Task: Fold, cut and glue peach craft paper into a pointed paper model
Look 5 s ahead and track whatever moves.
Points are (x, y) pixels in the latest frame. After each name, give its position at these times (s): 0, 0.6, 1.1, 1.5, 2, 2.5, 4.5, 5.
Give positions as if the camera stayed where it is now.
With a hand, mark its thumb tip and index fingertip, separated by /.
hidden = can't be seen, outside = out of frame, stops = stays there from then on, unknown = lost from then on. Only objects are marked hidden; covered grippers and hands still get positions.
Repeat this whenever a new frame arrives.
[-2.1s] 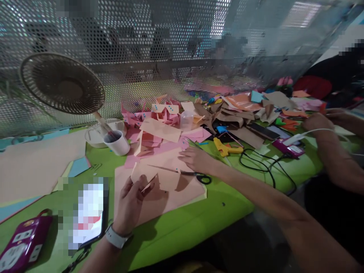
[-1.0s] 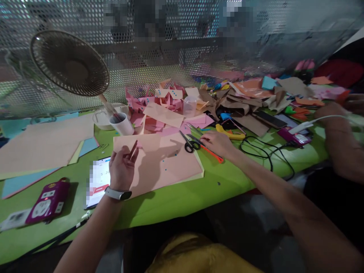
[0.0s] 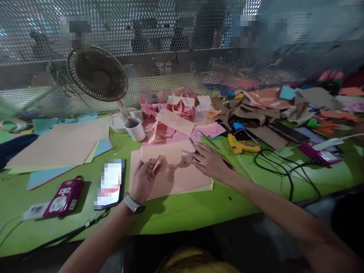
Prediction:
folded peach paper cutout: (161, 154) (164, 164) (166, 161) (167, 159) (167, 158) (167, 161) (168, 160) (170, 158)
flat peach paper strip: (175, 122) (172, 119) (175, 128) (177, 134) stops
pink paper model with blue dots: (158, 108) (158, 108) (158, 108) (153, 106) (165, 107) (169, 107) hidden hidden
left hand: (153, 159)/(149, 161) (162, 172)/(162, 173) (158, 166)/(155, 164) (159, 166)/(156, 165) (159, 165)/(158, 165) (158, 167)/(155, 165) (158, 168)/(161, 168) (156, 161)/(161, 170)
right hand: (193, 161)/(191, 156) (179, 132)/(177, 133) unknown

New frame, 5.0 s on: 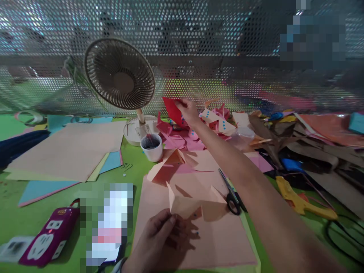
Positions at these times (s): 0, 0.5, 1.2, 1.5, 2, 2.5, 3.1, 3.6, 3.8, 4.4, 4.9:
folded peach paper cutout: (198, 206) (191, 194) (195, 190) stops
red paper sheet: (173, 111) (264, 113) (234, 238) (227, 241) (207, 242) (208, 238) (205, 235) (206, 237) stops
left hand: (180, 214)/(182, 223) (175, 207)/(175, 207) (181, 264)/(178, 222) (182, 258)/(190, 242) (187, 272)/(189, 260) (189, 254)/(184, 250) (177, 242)/(165, 244) outside/(225, 255) outside/(224, 254) outside/(226, 256) outside/(228, 258)
right hand: (175, 99)/(174, 106) (349, 90)/(272, 105) (189, 249)/(189, 243) (195, 260)/(190, 243) (230, 261)/(221, 247) (233, 257)/(230, 254) (233, 248)/(239, 250) (236, 251)/(239, 252) (238, 253)/(242, 253) (219, 250)/(225, 248) (248, 247)/(254, 251)

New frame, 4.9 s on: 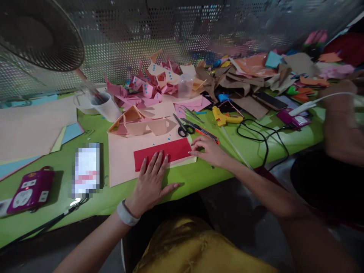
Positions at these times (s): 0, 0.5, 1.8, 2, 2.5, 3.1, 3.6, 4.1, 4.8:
left hand: (178, 185)/(172, 156) (179, 185)/(170, 157) (176, 177)/(168, 152) (176, 177)/(167, 151) (177, 176)/(166, 151) (177, 176)/(165, 150) (177, 177)/(166, 151) (159, 159)/(161, 157) (153, 160)/(159, 157)
right hand: (189, 152)/(194, 153) (176, 181)/(170, 159) (174, 173)/(169, 155) (174, 174)/(168, 155) (173, 174)/(168, 155) (171, 172)/(167, 156) (172, 162)/(170, 153) (170, 156)/(172, 155) (167, 158)/(167, 157)

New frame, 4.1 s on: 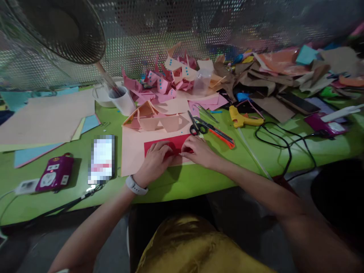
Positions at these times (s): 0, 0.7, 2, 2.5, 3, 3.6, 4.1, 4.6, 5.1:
left hand: (170, 155)/(172, 154) (163, 156)/(170, 154) (140, 157)/(141, 154) (188, 179)/(180, 148) (188, 177)/(182, 149) (183, 174)/(179, 151) (183, 174)/(178, 151) (186, 175)/(180, 150) (186, 177)/(180, 152)
right hand: (181, 154)/(183, 152) (177, 156)/(178, 154) (188, 153)/(192, 153) (189, 153)/(191, 152) (197, 150)/(200, 150) (173, 184)/(173, 155) (174, 182)/(178, 153) (190, 173)/(194, 151) (182, 177)/(183, 153)

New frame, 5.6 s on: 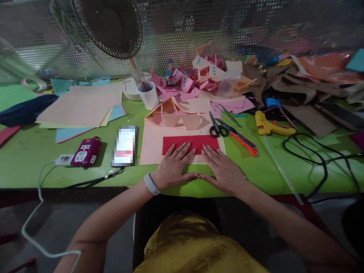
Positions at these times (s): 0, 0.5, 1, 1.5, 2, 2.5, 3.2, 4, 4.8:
red paper sheet: (191, 145) (191, 144) (190, 143) (187, 143) (193, 144) (192, 144) (192, 144) (186, 143) (179, 142)
orange utility knife: (242, 140) (242, 140) (242, 140) (242, 140) (242, 140) (242, 140) (242, 140) (242, 140) (250, 135)
left hand: (199, 176)/(196, 150) (178, 176)/(181, 150) (173, 177)/(176, 150) (174, 177)/(176, 150) (174, 177)/(176, 150) (184, 152)/(175, 152) (196, 156)/(185, 160) (182, 152)/(182, 143) (198, 172)/(198, 146)
right hand: (199, 175)/(200, 152) (205, 174)/(208, 150) (194, 151)/(204, 157) (185, 157)/(199, 160) (223, 154)/(238, 158) (197, 158)/(211, 160) (196, 156)/(211, 161) (194, 157)/(206, 160) (251, 143)/(251, 139)

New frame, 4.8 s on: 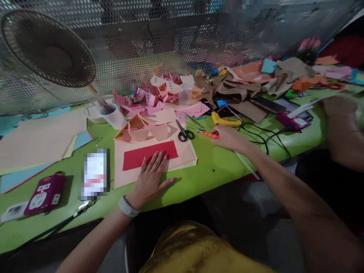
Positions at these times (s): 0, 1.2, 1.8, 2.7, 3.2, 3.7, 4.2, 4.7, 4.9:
orange utility knife: (209, 134) (198, 155) (194, 154) (193, 157) (193, 154) (189, 155) stops
right hand: (213, 140)/(213, 137) (204, 157)/(197, 152) (201, 158)/(195, 152) (199, 160)/(193, 154) (200, 158)/(194, 152) (197, 160)/(191, 153) stops

